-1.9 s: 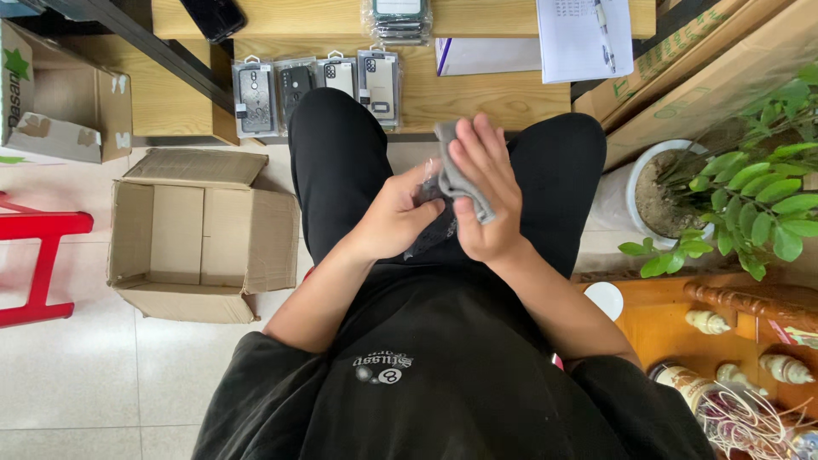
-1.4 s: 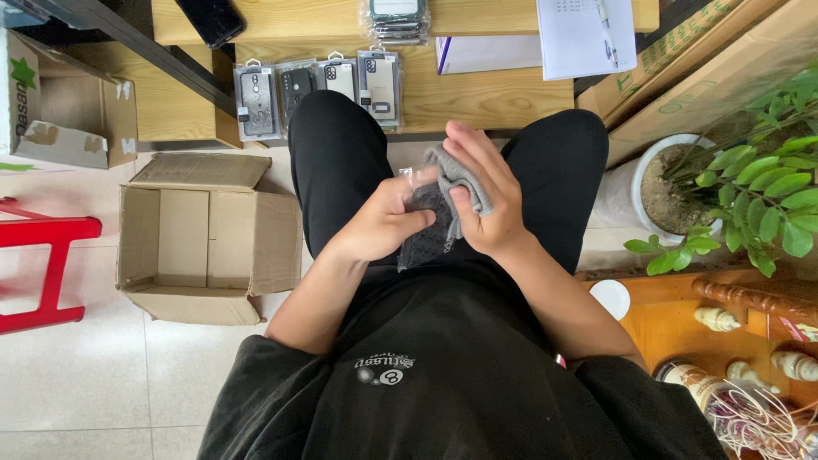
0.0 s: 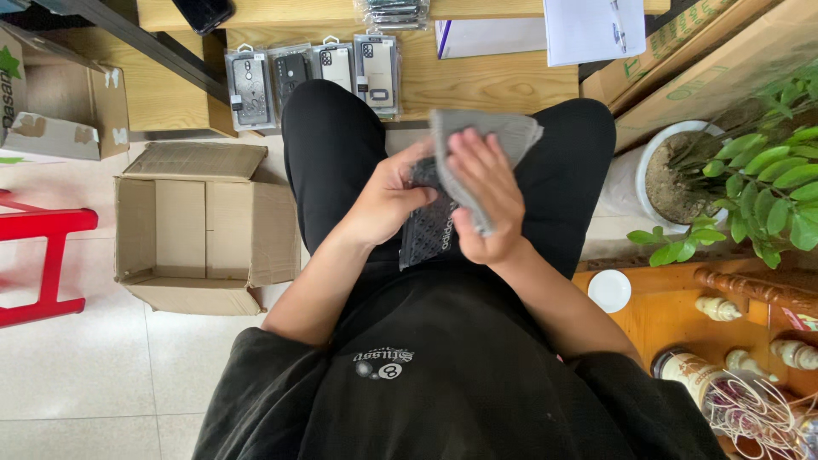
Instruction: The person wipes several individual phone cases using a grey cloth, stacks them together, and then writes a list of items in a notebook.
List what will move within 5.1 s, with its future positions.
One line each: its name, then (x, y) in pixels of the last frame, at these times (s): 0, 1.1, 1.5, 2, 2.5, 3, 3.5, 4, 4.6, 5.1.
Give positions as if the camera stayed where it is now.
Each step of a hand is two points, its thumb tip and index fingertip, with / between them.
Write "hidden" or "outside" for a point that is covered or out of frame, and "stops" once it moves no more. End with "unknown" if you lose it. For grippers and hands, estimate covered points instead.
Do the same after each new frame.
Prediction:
grey cloth: (483, 143) (475, 184) (456, 197) (484, 158) (411, 187) (445, 146) (490, 111) (411, 191) (472, 171) (443, 167)
bagged patterned Adidas phone case: (429, 217) (407, 164) (405, 165) (438, 179) (394, 121) (431, 212) (448, 194) (408, 122) (443, 225) (414, 189)
left hand: (437, 200)/(445, 145) (396, 150)/(383, 93) (394, 140)/(384, 98) (417, 156)/(409, 143) (365, 137)/(407, 124) (420, 178)/(452, 158) (442, 211)/(449, 167) (365, 150)/(415, 129) (439, 221)/(450, 160) (433, 195)/(443, 189)
right hand: (458, 215)/(448, 162) (493, 180)/(482, 181) (451, 224)/(447, 176) (500, 166)/(479, 129) (409, 260)/(398, 205) (418, 198)/(422, 134) (515, 116)/(492, 87) (390, 256)/(377, 201) (488, 207)/(464, 132) (444, 199)/(430, 149)

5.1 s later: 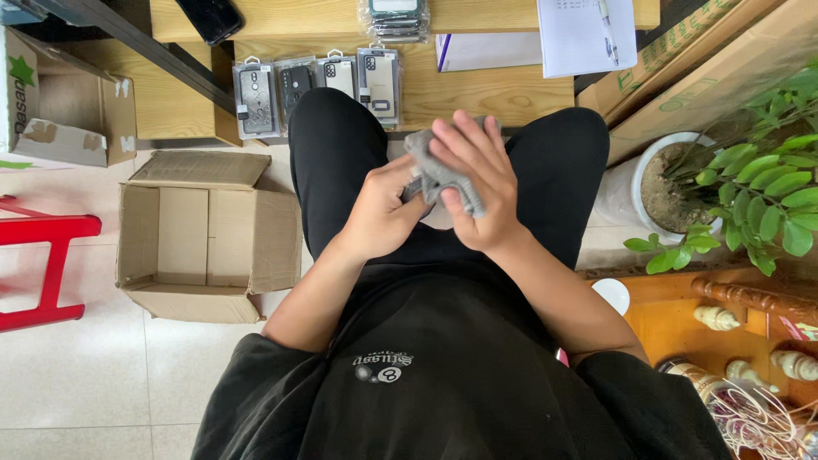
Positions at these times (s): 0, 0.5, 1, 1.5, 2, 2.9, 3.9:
grey cloth: (444, 166) (497, 152) (433, 163) (443, 165) (472, 162) (444, 205) (463, 192)
bagged patterned Adidas phone case: (415, 189) (417, 193) (420, 243) (415, 249) (420, 205) (377, 162) (364, 110)
left hand: (433, 195)/(444, 189) (420, 188)/(431, 132) (430, 205)/(439, 164) (432, 210)/(451, 184) (421, 204)/(424, 141) (364, 142)/(354, 96) (395, 156)/(389, 136)
right hand: (444, 196)/(431, 149) (555, 137)/(508, 114) (412, 232)/(395, 181) (407, 231)/(390, 182) (479, 163)/(464, 145) (440, 221)/(430, 190) (464, 181)/(472, 181)

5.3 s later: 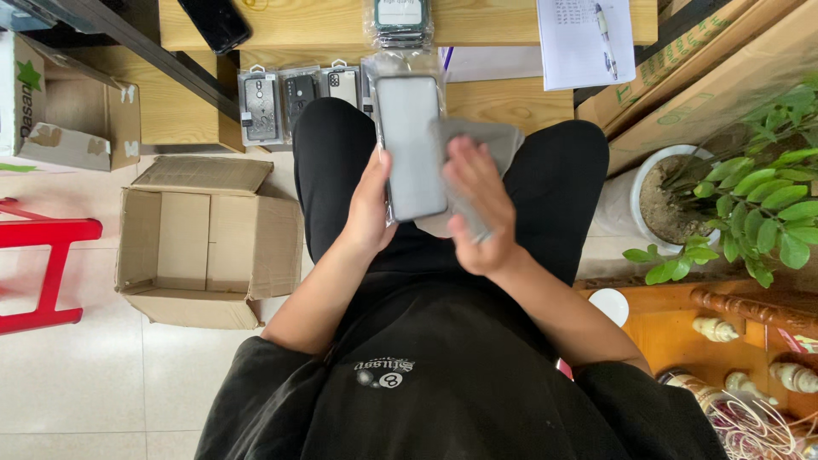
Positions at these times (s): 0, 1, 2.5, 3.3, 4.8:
grey cloth: (476, 160) (499, 115) (459, 190) (441, 183) (452, 230)
bagged patterned Adidas phone case: (410, 143) (472, 215) (423, 186) hidden (369, 155)
left hand: (396, 164)/(413, 138) (459, 229)/(478, 193) (460, 204)/(449, 144) (432, 224)/(452, 218) (361, 155)/(332, 104)
right hand: (455, 222)/(450, 168) (516, 128)/(503, 96) (490, 222)/(457, 157) (427, 238)/(412, 190) (458, 210)/(440, 222)

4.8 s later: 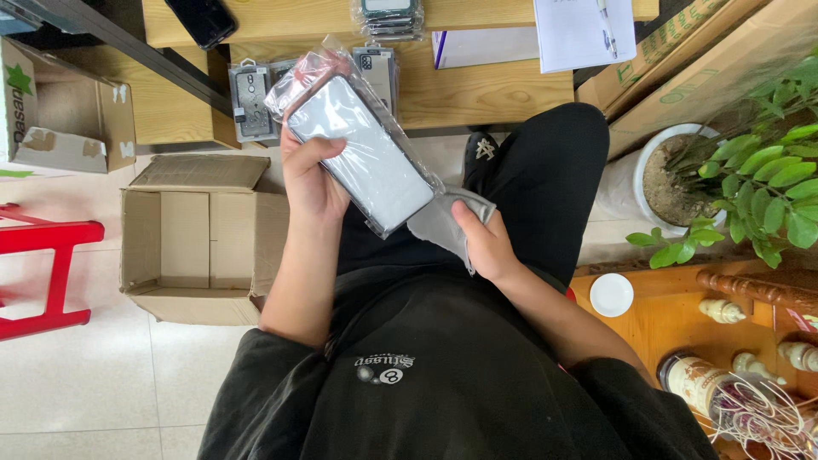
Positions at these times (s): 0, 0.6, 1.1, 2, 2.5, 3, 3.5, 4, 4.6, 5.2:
grey cloth: (447, 222) (410, 198) (444, 135) outside outside (493, 22) stops
bagged patterned Adidas phone case: (358, 149) (390, 124) (433, 226) (390, 141) outside outside (406, 45) (372, 94) (466, 172) (481, 188)
stack of bagged phone cases: (389, 17) (389, 17) (389, 17) (389, 17) (389, 17) (395, 11) (406, 64) (382, 148) (419, 181) (428, 202)
left hand: (350, 150)/(317, 99) (348, 149)/(391, 110) (420, 175)/(465, 184) (379, 153)/(370, 124) outside outside (410, 25)/(380, 48) (392, 218)/(318, 112) (368, 188)/(408, 177) (372, 186)/(417, 194)
right hand: (452, 202)/(435, 215) (398, 265)/(381, 222) (424, 176)/(416, 121) outside (513, 2)/(508, 8) outside (415, 56)/(426, 58) (382, 214)/(376, 166) (469, 207)/(468, 163) (470, 231)/(486, 192)

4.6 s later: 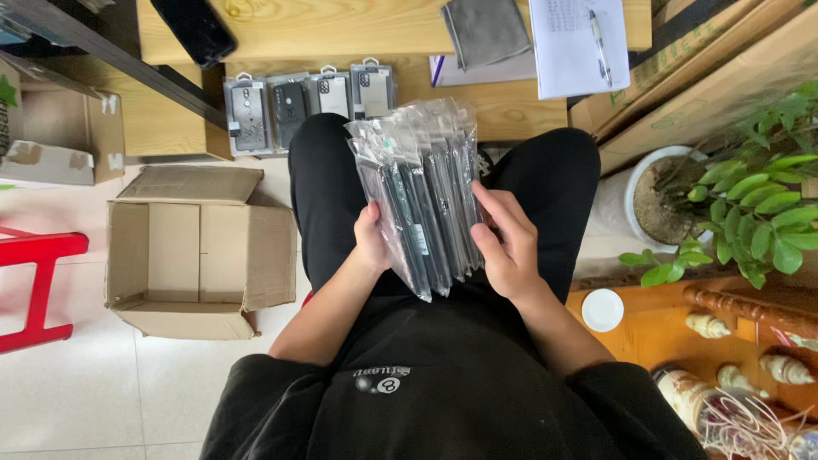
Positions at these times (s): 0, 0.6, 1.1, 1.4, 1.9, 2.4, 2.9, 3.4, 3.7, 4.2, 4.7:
bagged patterned Adidas phone case: (470, 198) (485, 216) (487, 212) (490, 206) (490, 204) (495, 201) (497, 196) (499, 191) hidden hidden hidden
stack of bagged phone cases: (422, 204) (431, 226) (430, 223) (430, 221) (429, 221) (434, 219) (436, 218) (442, 216) stops
left hand: (370, 211)/(410, 200) (377, 211)/(421, 219) (378, 204)/(420, 213) (378, 204)/(419, 213) (377, 206)/(416, 213) (376, 204)/(414, 211) (375, 207)/(410, 212) (375, 206)/(414, 215) (379, 205)/(418, 213) (385, 204)/(418, 215) (390, 204)/(426, 215)
right hand: (476, 236)/(475, 192) (475, 258)/(490, 220) (467, 258)/(494, 216) (475, 252)/(474, 228) (473, 256)/(463, 238) (456, 262)/(474, 227) (471, 253)/(450, 243) (448, 260)/(457, 232) (452, 255)/(438, 237) (431, 269)/(444, 233) (441, 261)/(427, 242)

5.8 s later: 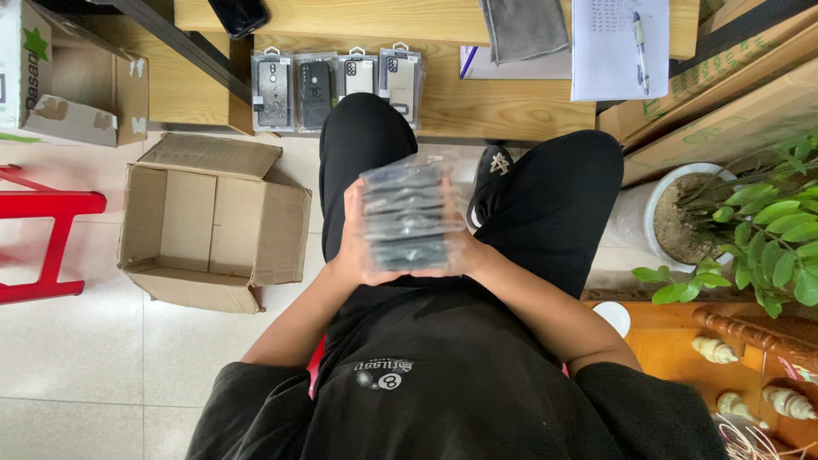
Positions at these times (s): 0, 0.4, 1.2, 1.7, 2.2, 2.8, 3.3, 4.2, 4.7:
bagged patterned Adidas phone case: hidden (526, 215) (522, 211) (587, 216) (571, 226) (468, 265) (432, 274) (482, 224) (426, 197)
stack of bagged phone cases: (409, 220) (521, 187) (505, 191) (541, 208) (519, 217) (452, 222) (435, 244) (484, 198) (422, 181)
yellow rubber band: hidden hidden outside (443, 137) (451, 202) hidden hidden (487, 227) (437, 198)
left hand: (417, 257)/(360, 178) (417, 176)/(414, 119) outside (433, 156)/(436, 145) (446, 203)/(446, 193) (440, 142)/(407, 181) (483, 188)/(413, 192) (465, 248)/(436, 220) (434, 220)/(404, 151)
right hand: (477, 230)/(405, 198) (499, 246)/(513, 203) (512, 232)/(501, 193) (528, 253)/(509, 195) (503, 275)/(496, 181) (470, 285)/(489, 177) (454, 286)/(455, 205) (469, 240)/(558, 146) (449, 262)/(522, 163)

